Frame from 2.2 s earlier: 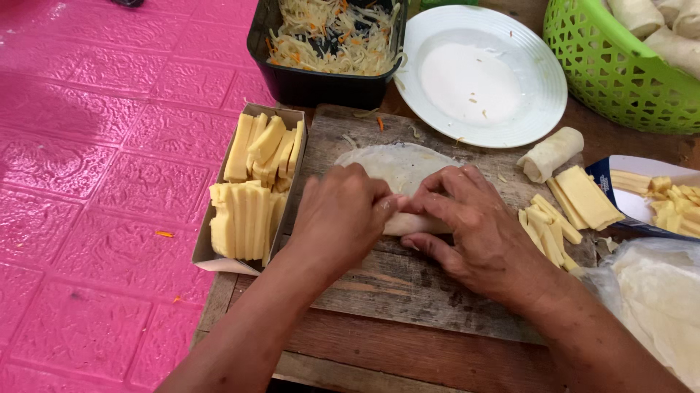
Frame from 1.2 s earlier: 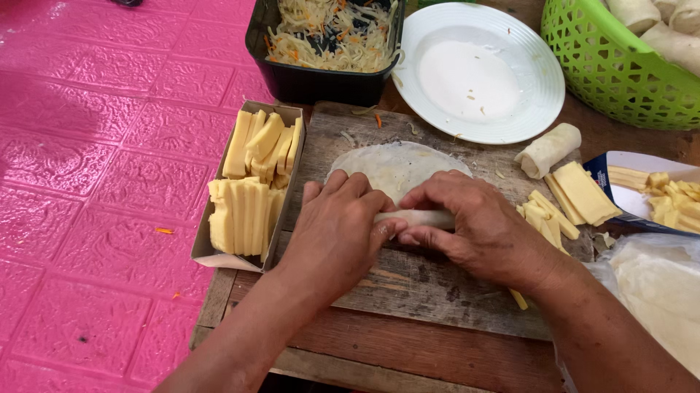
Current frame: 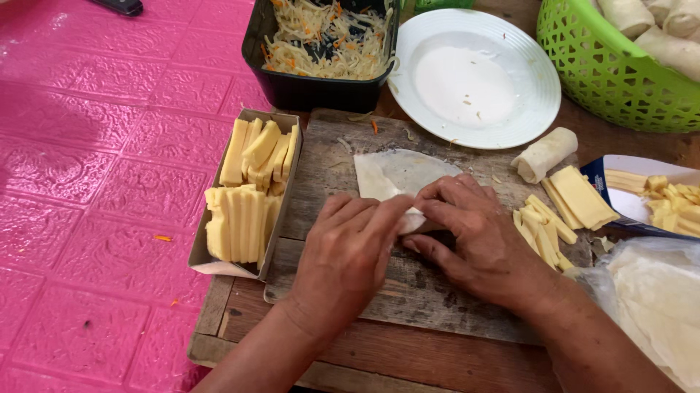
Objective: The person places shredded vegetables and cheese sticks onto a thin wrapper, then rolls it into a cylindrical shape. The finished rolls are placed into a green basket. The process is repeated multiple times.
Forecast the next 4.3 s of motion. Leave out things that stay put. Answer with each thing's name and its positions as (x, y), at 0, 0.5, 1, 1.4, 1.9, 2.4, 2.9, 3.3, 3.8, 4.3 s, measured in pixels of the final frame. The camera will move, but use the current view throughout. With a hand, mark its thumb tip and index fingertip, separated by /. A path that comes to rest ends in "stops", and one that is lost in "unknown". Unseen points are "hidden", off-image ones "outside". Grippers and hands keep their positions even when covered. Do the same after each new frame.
spring roll in thin white wrapper: (400, 194) (405, 194) (393, 192) (392, 191) (397, 195) (397, 186) (408, 182) (401, 199) (400, 203) (399, 197)
left hand: (396, 229)/(404, 207) (396, 239)/(397, 226) (395, 237)/(399, 223) (396, 238)/(398, 222) (392, 241)/(391, 225) (391, 203)/(384, 191) (409, 208)/(397, 171) (358, 208)/(389, 195) (355, 220)/(391, 199) (352, 220)/(398, 197)
right hand: (410, 246)/(409, 210) (450, 210)/(444, 200) (420, 222)/(418, 207) (431, 221)/(417, 207) (440, 195)/(422, 180) (408, 208)/(404, 189) (428, 163)/(419, 162) (483, 131)/(449, 121) (439, 179)/(391, 177) (471, 204)/(422, 189)

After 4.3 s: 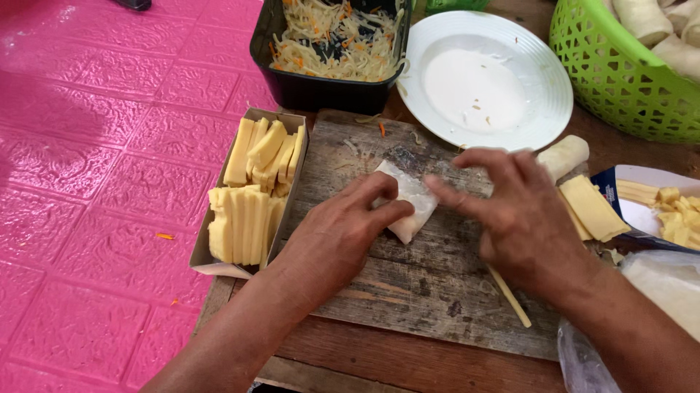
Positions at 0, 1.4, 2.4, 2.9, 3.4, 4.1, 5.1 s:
spring roll in thin white wrapper: (409, 204) (422, 182) (576, 172) (603, 159) (578, 165) stops
round thin white wrapper: (669, 295) (669, 295) (669, 295) outside outside outside hidden
left hand: (360, 227)/(410, 206) (397, 170)/(407, 157) (564, 198)/(557, 167) (592, 208)/(611, 177) (674, 341)/(680, 322) outside (509, 79)/(494, 73)
right hand: (483, 215)/(433, 198) (428, 198)/(440, 145) (616, 193)/(617, 156) outside outside outside (617, 122)/(602, 114)

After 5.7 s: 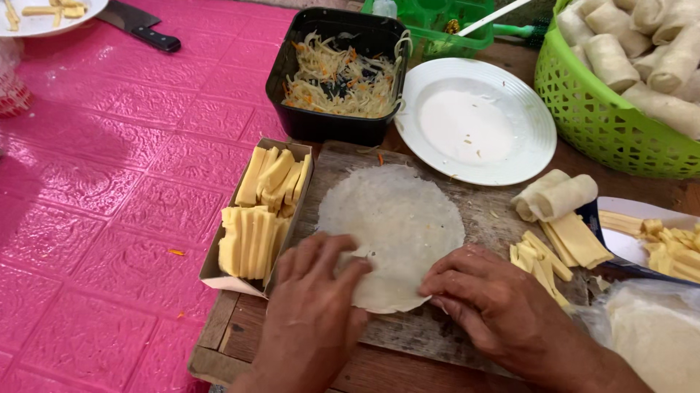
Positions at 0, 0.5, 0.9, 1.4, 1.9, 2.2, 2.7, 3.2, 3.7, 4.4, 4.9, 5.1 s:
round thin white wrapper: (390, 236) (391, 237) (393, 236) (396, 235) (394, 234) (388, 234) (369, 228) (375, 228) (375, 226) (386, 233) stops
handful of shredded vegetables: hidden hidden hidden (351, 110) (350, 55) (375, 91) (393, 246) (389, 263) (384, 263) (394, 263) stops
thin yellow cheese stick: hidden hidden hidden hidden hidden hidden hidden hidden hidden (543, 283) (542, 279) (562, 278)
left hand: (366, 302)/(365, 275) (382, 313)/(385, 299) unknown
right hand: (440, 306)/(426, 291) (361, 112)/(356, 105) (330, 129)/(308, 96) (346, 117)/(337, 100) (344, 55)/(345, 45) (390, 99)/(383, 90) (410, 237)/(392, 211) (399, 238)/(373, 237) (407, 260)/(387, 237) (550, 311)/(568, 303) (547, 313)/(565, 295) (593, 305)/(592, 289)

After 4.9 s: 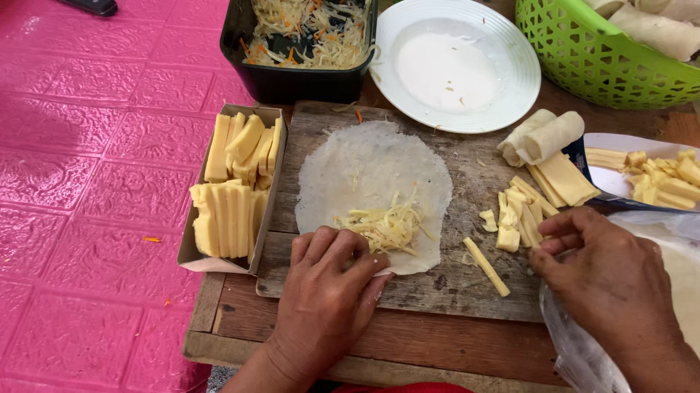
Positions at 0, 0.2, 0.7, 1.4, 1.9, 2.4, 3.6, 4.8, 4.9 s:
round thin white wrapper: (374, 196) (373, 197) (368, 192) (374, 179) (372, 178) (374, 180) (370, 178) (363, 176) (363, 176)
thin yellow cheese stick: (532, 227) (550, 224) (376, 228) hidden hidden hidden hidden hidden hidden
left hand: (386, 279)/(382, 263) (385, 278)/(381, 261) (385, 276)/(384, 257) (373, 196)/(364, 190) (372, 219)/(364, 203) (379, 226)/(367, 208) (376, 229)/(367, 206) (307, 207)/(308, 188) (303, 206)/(305, 186)
right hand: (538, 259)/(554, 240) (581, 246)/(579, 231) (413, 235)/(400, 222) (398, 201)/(389, 191) (391, 236)/(385, 199) (393, 234)/(388, 203) (390, 238)/(382, 202) (396, 219)/(380, 185) (392, 219)/(379, 186)

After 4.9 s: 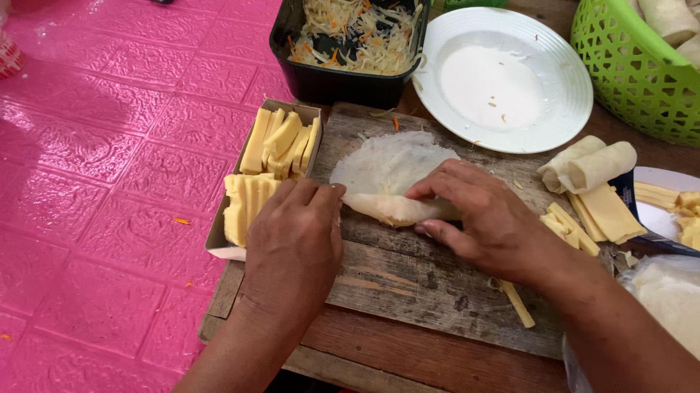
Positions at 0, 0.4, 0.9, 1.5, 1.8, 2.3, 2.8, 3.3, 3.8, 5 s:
round thin white wrapper: (394, 186) (390, 200) (401, 199) (405, 218) (402, 226) (392, 233) (388, 239) (395, 239) stops
handful of shredded vegetables: hidden hidden hidden hidden (417, 264) (396, 273) (402, 275) (402, 275) (400, 281) (410, 284)
thin yellow cheese stick: hidden hidden hidden hidden hidden (398, 284) (398, 284) (398, 284) (394, 282) (412, 297)
left hand: (332, 210)/(336, 190) (340, 232)/(340, 218) (381, 237)/(390, 214) (390, 275)/(376, 223) (390, 289)/(388, 268) (375, 328)/(386, 311) (373, 331)/(378, 314) (376, 330)/(378, 310) (375, 319)/(382, 299) (388, 322)/(381, 300)
right hand: (418, 231)/(408, 197) (420, 242)/(408, 213) (422, 252)/(405, 215) (451, 298)/(436, 286) (438, 305)/(430, 256) (405, 260)/(403, 242) (414, 226)/(419, 225) (397, 36)/(408, 29) (440, 265)/(407, 251) (425, 195)/(420, 159)

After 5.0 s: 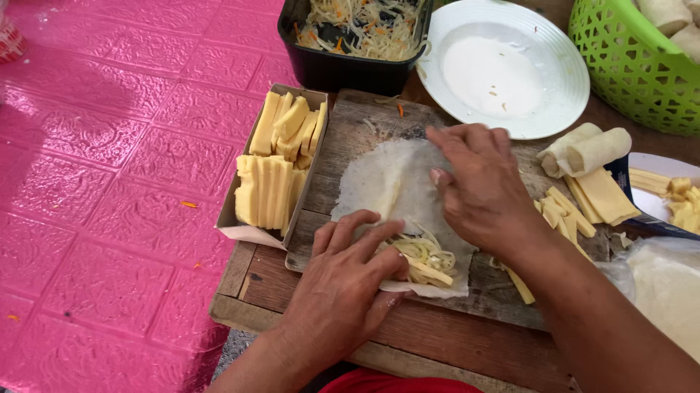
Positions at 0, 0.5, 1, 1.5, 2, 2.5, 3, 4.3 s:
round thin white wrapper: (405, 213) (411, 211) (411, 213) (403, 224) (410, 223) (411, 228) (413, 223) (410, 207)
handful of shredded vegetables: (422, 258) (420, 248) (400, 259) (415, 193) (423, 195) (425, 191) (429, 190) (448, 201)
thin yellow cheese stick: (424, 270) (419, 260) (410, 246) (432, 172) (437, 182) (437, 172) (421, 166) (417, 164)
left hand: (400, 294)/(395, 272) (392, 289)/(397, 268) (378, 294)/(381, 283) (394, 300)/(384, 268) (376, 246)/(365, 245) (409, 179)/(414, 178) (384, 239)/(369, 224) (429, 273)/(422, 267)
right hand: (435, 175)/(431, 140) (411, 280)/(407, 226) (407, 280)/(395, 238) (429, 192)/(429, 170) (445, 262)/(447, 252) (452, 203)/(446, 200) (446, 180)/(439, 178) (448, 138)/(435, 141)

